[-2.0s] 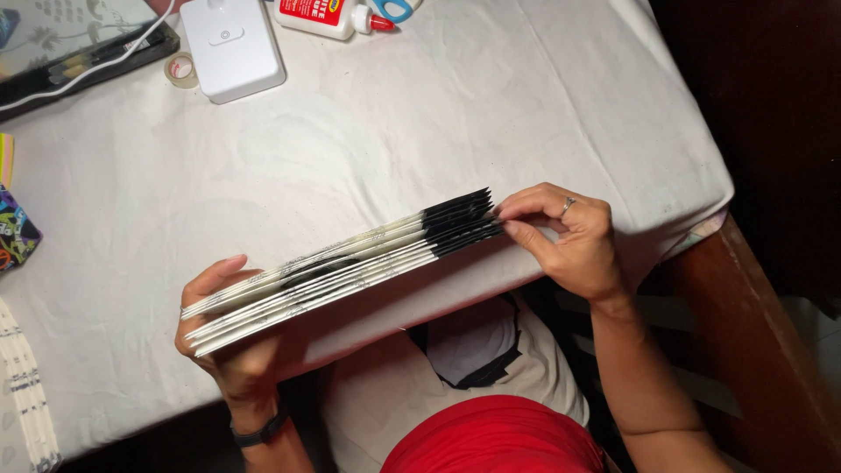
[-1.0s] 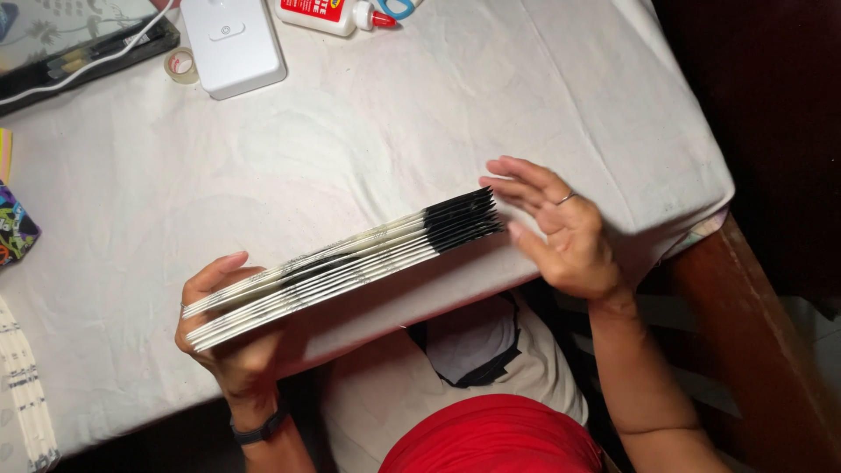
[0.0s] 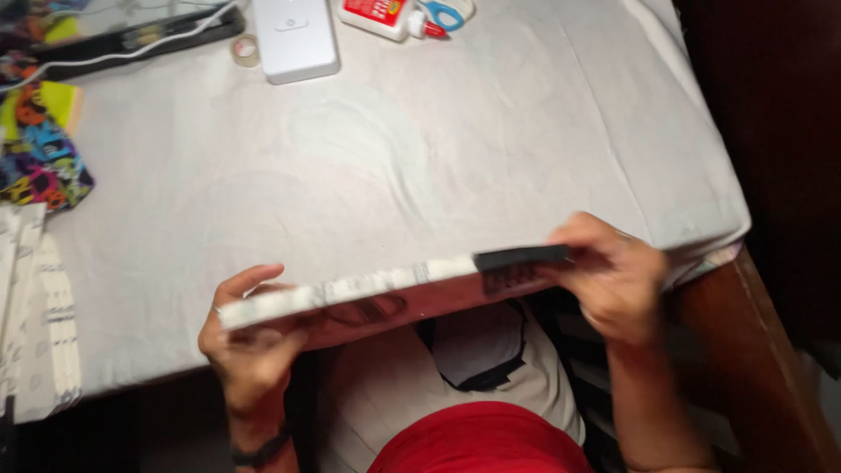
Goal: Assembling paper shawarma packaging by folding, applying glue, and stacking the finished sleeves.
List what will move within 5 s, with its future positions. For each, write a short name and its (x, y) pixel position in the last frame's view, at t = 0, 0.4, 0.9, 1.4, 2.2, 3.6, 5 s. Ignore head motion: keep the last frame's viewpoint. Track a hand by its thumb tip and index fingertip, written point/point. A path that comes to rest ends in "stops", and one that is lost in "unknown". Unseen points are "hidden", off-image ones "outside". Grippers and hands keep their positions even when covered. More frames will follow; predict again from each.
stack of shawarma paper sleeves: (394, 286) (439, 461) outside outside (350, 429) outside outside
left hand: (322, 318)/(276, 269) (442, 468)/(418, 457) outside outside (326, 427)/(325, 437) outside outside
right hand: (534, 264)/(548, 252) (454, 472)/(433, 434) outside (479, 405)/(464, 408) (359, 420)/(346, 408) unknown

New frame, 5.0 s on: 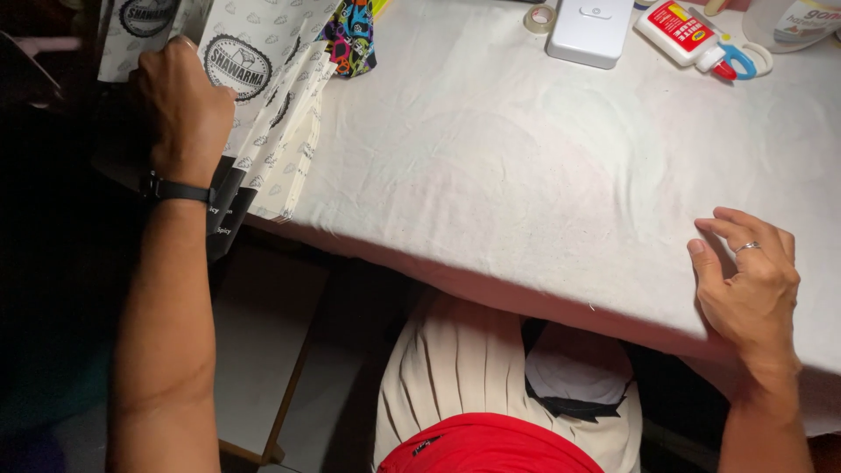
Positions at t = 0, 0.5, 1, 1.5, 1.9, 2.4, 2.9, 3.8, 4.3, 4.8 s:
shawarma paper sleeve: (138, 33) (133, 40) (375, 106) (637, 150) (546, 168) (556, 164) (535, 159) (516, 147) (496, 149) (496, 149)
shawarma paper sleeve: hidden hidden hidden (539, 91) (596, 154) (584, 155) (584, 155) (571, 169) (578, 170) (585, 175)
left hand: (220, 95)/(199, 64) (180, 99)/(182, 71) (350, 79)/(343, 79) (583, 148)/(572, 108) (515, 158)/(514, 139) (528, 160)/(535, 114) (497, 147)/(504, 113) (483, 135)/(496, 106) (511, 166)/(529, 139) (493, 165)/(546, 146)
right hand: (700, 241)/(702, 226) (700, 240)/(702, 224) (686, 230)/(687, 216) (631, 212)/(678, 168) (668, 227)/(677, 210) (554, 271)/(554, 226) (525, 251)/(553, 189) (542, 287)/(554, 244) (563, 290)/(565, 259) (605, 300)/(622, 264)

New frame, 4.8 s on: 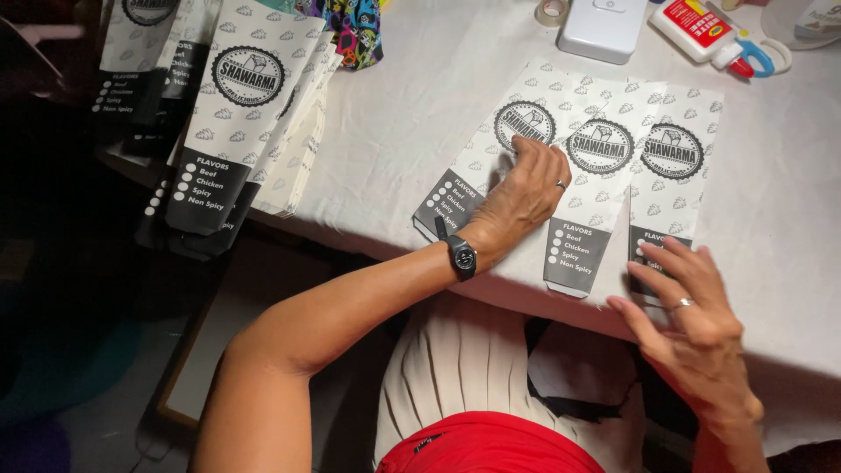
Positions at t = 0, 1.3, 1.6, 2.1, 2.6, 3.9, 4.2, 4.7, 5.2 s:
shawarma paper sleeve: (502, 148) (502, 148) (502, 148) (502, 148) (502, 148) (502, 148) (502, 146) (584, 165) (590, 172)
shawarma paper sleeve: (591, 177) (591, 177) (591, 177) (591, 177) (645, 185) (648, 187) (649, 186) stops
shawarma paper sleeve: (668, 183) (688, 194) (684, 194) (682, 193) (726, 202) stops
left hand: (499, 162)/(554, 142) (669, 313)/(662, 296) (675, 306)/(660, 299) (651, 300)/(668, 294) (650, 306)/(647, 282) (588, 278)/(610, 276) (494, 220)/(493, 195) (568, 263)/(600, 232) (577, 297)/(575, 277)
right hand: (611, 303)/(631, 266) (674, 318)/(683, 305) (684, 309)/(691, 311) (695, 304)/(693, 294) (714, 296)/(716, 285) (657, 294)/(662, 293) (656, 300)/(646, 286) (662, 305)/(646, 285) (598, 294)/(601, 281)

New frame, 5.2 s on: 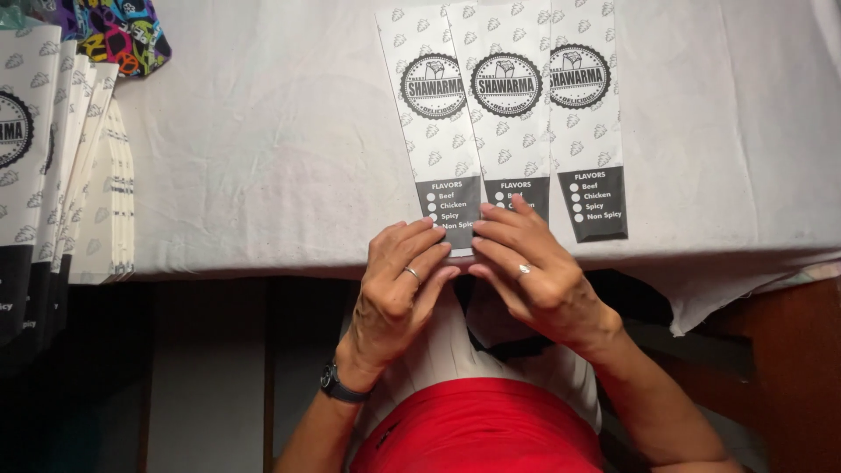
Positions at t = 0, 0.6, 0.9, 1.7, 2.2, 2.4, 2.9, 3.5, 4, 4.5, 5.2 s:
white glue bottle with red cap: hidden hidden hidden outside (757, 215) (694, 233) (668, 237) (701, 238) (722, 243) (744, 238) (592, 234)
left hand: (459, 266)/(450, 246) (439, 243)/(441, 242) (430, 243)/(448, 224) (455, 229)/(478, 212) (599, 233)/(596, 226) (594, 248)/(598, 225) (598, 250)/(602, 219) (591, 228)/(595, 224) (556, 232)/(591, 220) (550, 238)/(593, 216) (506, 266)/(524, 224)
right hand: (474, 258)/(472, 245) (470, 240)/(475, 241) (484, 230)/(477, 226) outside (723, 226)/(752, 231) (671, 248)/(715, 235) (646, 254)/(691, 228) (674, 251)/(721, 230) (698, 250)/(761, 249) (726, 245)/(783, 228) (567, 256)/(608, 219)

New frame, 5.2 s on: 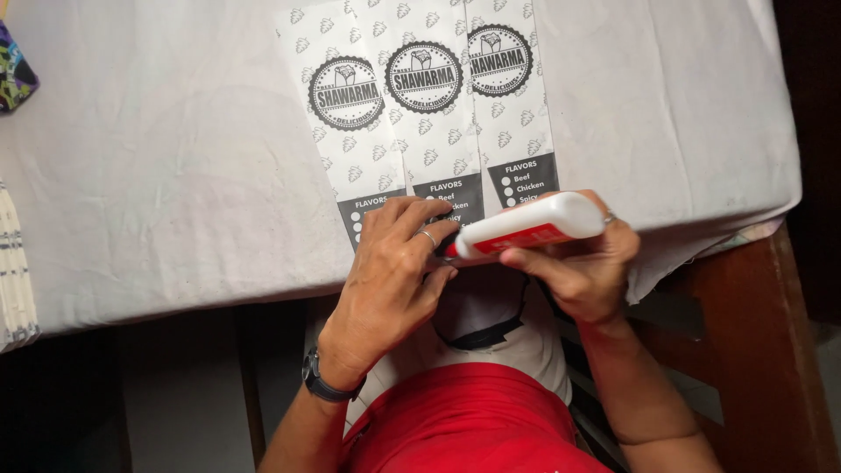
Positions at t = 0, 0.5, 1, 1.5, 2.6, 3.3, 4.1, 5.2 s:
white glue bottle with red cap: (528, 227) (589, 226) (574, 229) (520, 234) (456, 244) (660, 147) stops
left hand: (447, 270)/(458, 226) (450, 244)/(451, 228) (424, 240)/(451, 230) (371, 263)/(367, 241) (341, 257)/(362, 242) (340, 254)/(367, 230) (538, 243)/(539, 234) (523, 229)/(516, 226)
right hand: (506, 253)/(543, 209) (563, 241)/(596, 223) (554, 253)/(593, 228) (494, 257)/(524, 219) (431, 267)/(465, 227) (664, 155)/(699, 132) (558, 239)/(564, 227) (546, 207)/(573, 202)

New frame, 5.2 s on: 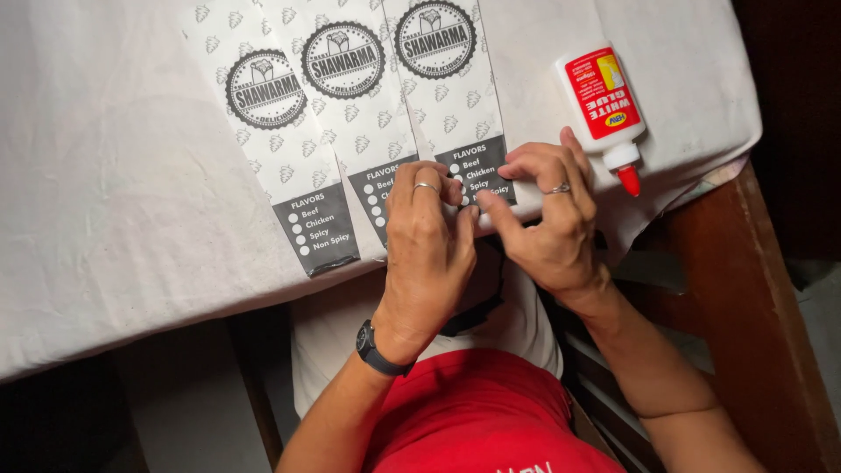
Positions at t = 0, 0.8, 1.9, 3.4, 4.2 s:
left hand: (468, 211)/(456, 210) (424, 239)/(451, 217) (386, 238)/(380, 251) (345, 278)/(350, 257) (301, 273)/(299, 269)
right hand: (485, 186)/(510, 177) (508, 180)/(498, 177) (415, 223)/(432, 234) (403, 226)/(390, 220) (333, 258)/(338, 259)

